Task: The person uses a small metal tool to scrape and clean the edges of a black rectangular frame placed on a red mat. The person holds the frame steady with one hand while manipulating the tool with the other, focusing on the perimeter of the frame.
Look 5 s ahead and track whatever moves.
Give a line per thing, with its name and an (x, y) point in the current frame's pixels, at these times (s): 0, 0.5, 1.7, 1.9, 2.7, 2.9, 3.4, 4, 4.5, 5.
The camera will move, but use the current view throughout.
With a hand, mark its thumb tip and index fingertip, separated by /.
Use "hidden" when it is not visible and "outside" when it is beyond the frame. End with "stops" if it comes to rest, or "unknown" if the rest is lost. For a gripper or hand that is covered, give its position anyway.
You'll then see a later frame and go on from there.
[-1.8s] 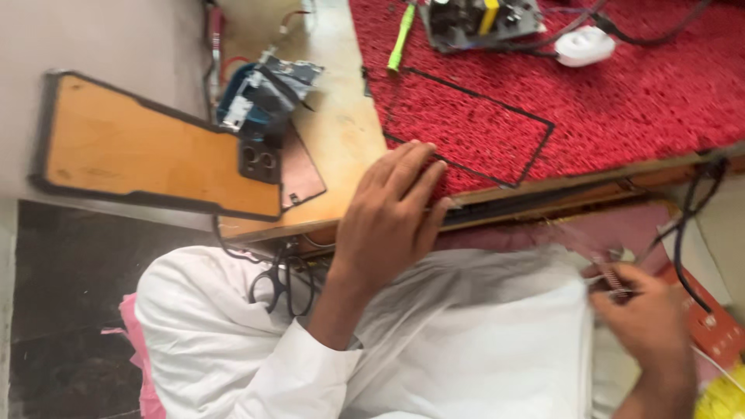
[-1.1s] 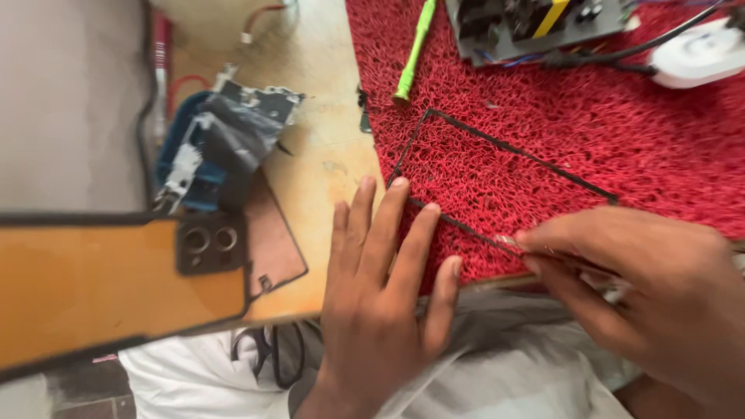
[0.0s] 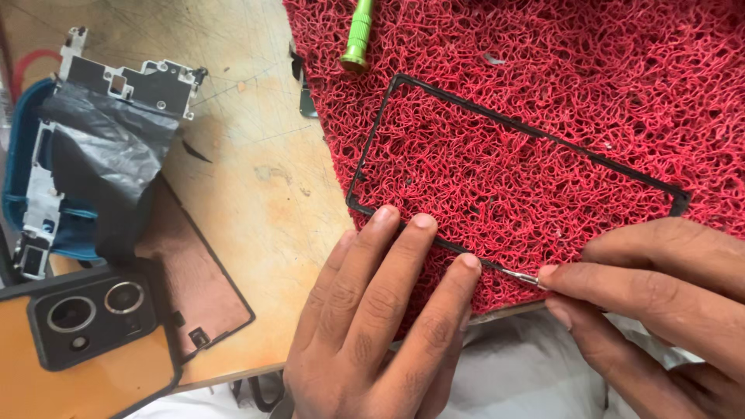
black rectangular phone frame: (512, 194) (514, 194) (507, 196) (512, 196) (511, 188) (517, 184) (513, 182) (520, 187) (528, 189) (535, 198)
rose-gold metal scraper tool: (617, 310) (603, 304) (593, 305) (581, 303) (599, 304) (602, 306) (574, 297) (550, 291) (530, 282) (534, 285)
left hand: (456, 295)/(469, 253) (464, 293)/(450, 241) (459, 295)/(448, 244) (466, 297)/(453, 243) (473, 297)/(417, 222) (469, 300)/(413, 225) (469, 299)/(413, 226) (465, 297)/(412, 226) (462, 295)/(409, 224) (475, 320)/(380, 207)
right hand: (552, 295)/(547, 263) (541, 293)/(537, 259) (523, 291)/(519, 259) (513, 289)/(514, 258) (531, 284)/(529, 259) (535, 286)/(533, 258) (506, 275)/(512, 247) (485, 268)/(490, 240) (469, 258)/(474, 233) (471, 259)/(474, 237)

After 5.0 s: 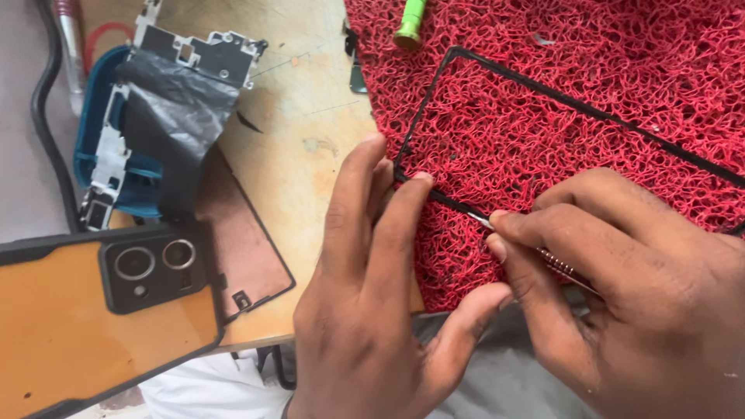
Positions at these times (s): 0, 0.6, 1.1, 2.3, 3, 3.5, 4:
black rectangular phone frame: (570, 178) (554, 194) (543, 195) (562, 184) (553, 191) stops
rose-gold metal scraper tool: (561, 268) (537, 258) (499, 237) (619, 283) (568, 263) (548, 252) (523, 240)
left hand: (501, 298)/(414, 182) (493, 300)/(396, 162) (469, 296)/(381, 161) (512, 295)/(431, 192) (502, 292)/(398, 167) (494, 297)/(397, 171) (483, 296)/(391, 167)
right hand: (498, 241)/(503, 219) (479, 231)/(483, 208) (442, 208)/(446, 192) (554, 265)/(551, 233) (509, 242)/(504, 210) (491, 228)/(492, 205) (470, 214)/(468, 189)

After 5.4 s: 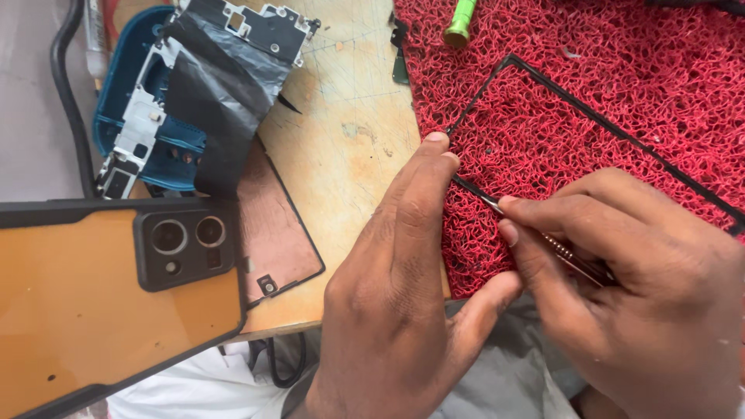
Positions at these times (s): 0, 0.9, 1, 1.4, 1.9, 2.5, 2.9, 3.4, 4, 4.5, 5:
black rectangular phone frame: (594, 192) (593, 194) (590, 194) (582, 191) (584, 194) (591, 192) (594, 192) (597, 200) (575, 189) (557, 189) (642, 254)
rose-gold metal scraper tool: (565, 253) (553, 245) (554, 246) (553, 243) (550, 251) (529, 227) (526, 219) (530, 229) (519, 210) (549, 188) (605, 215)
left hand: (518, 288)/(444, 154) (507, 284)/(446, 150) (506, 280)/(444, 150) (505, 275)/(437, 145) (504, 287)/(434, 155) (499, 287)/(425, 159) (499, 287)/(400, 152) (498, 293)/(388, 154) (493, 291)/(369, 141) (459, 233)/(356, 134) (463, 209)/(401, 100)
right hand: (511, 226)/(515, 195) (505, 216)/(510, 192) (504, 216)/(509, 189) (505, 215)/(507, 187) (499, 221)/(504, 197) (479, 204)/(473, 186) (475, 196)/(465, 176) (471, 200)/(466, 181) (460, 181)/(463, 158) (498, 172)/(494, 147) (558, 202)/(542, 187)

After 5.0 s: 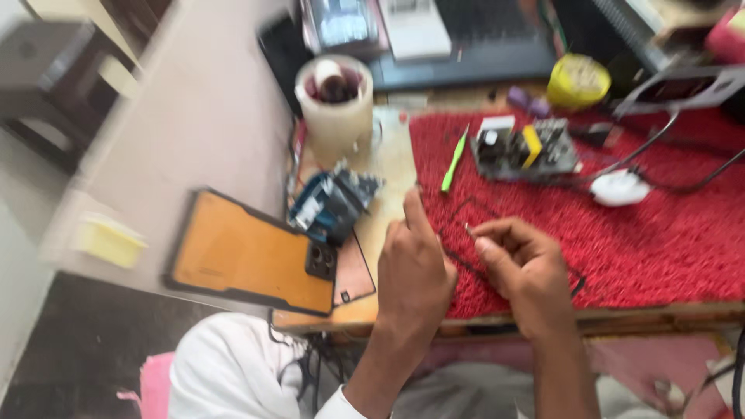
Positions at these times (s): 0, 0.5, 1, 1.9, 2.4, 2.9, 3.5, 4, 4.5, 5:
black rectangular phone frame: (512, 262) (528, 266) (524, 287) (524, 226) (618, 219) (531, 255) (518, 255) (521, 258) (520, 259) (481, 243)
rose-gold metal scraper tool: (501, 250) (510, 256) (529, 257) (629, 226) (686, 288) (607, 306) (608, 267) (653, 279) (638, 287) (568, 254)
left hand: (438, 244)/(413, 192) (450, 246)/(438, 209) (452, 236)/(445, 213) (459, 207)/(456, 178) (451, 205)/(451, 186) (452, 211)/(447, 174) (456, 220)/(458, 202) (455, 220)/(457, 203) (457, 221)/(459, 204) (437, 200)/(429, 191)
right hand: (480, 243)/(474, 237) (489, 244)/(481, 242) (512, 254)/(502, 241) (611, 231)/(615, 209) (608, 276)/(612, 261) (624, 266)/(600, 272) (610, 253)/(609, 241) (629, 276)/(625, 263) (602, 277)/(611, 260) (558, 250)/(558, 232)

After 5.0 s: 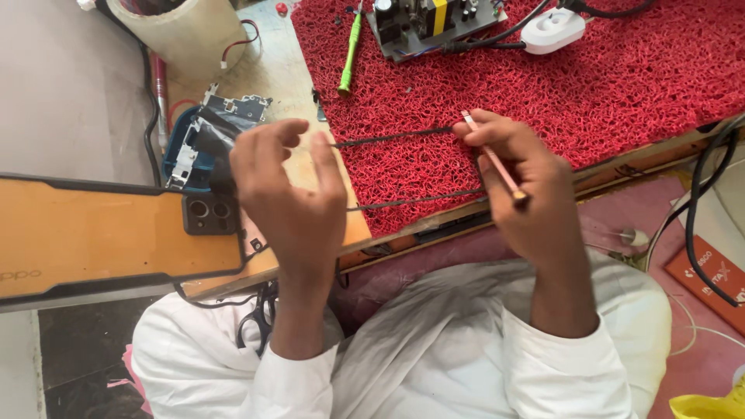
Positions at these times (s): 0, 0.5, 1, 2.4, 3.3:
black rectangular phone frame: (396, 172) (402, 162) (394, 152) stops
rose-gold metal scraper tool: (495, 159) (555, 163) (547, 177) (551, 171) (553, 169)
left hand: (324, 137)/(310, 128) (472, 188)/(448, 104) (467, 165)/(440, 100) stops
right hand: (484, 157)/(477, 136) (542, 160)/(536, 154) (537, 177)/(538, 175) (541, 165)/(534, 173) (538, 165)/(534, 172)

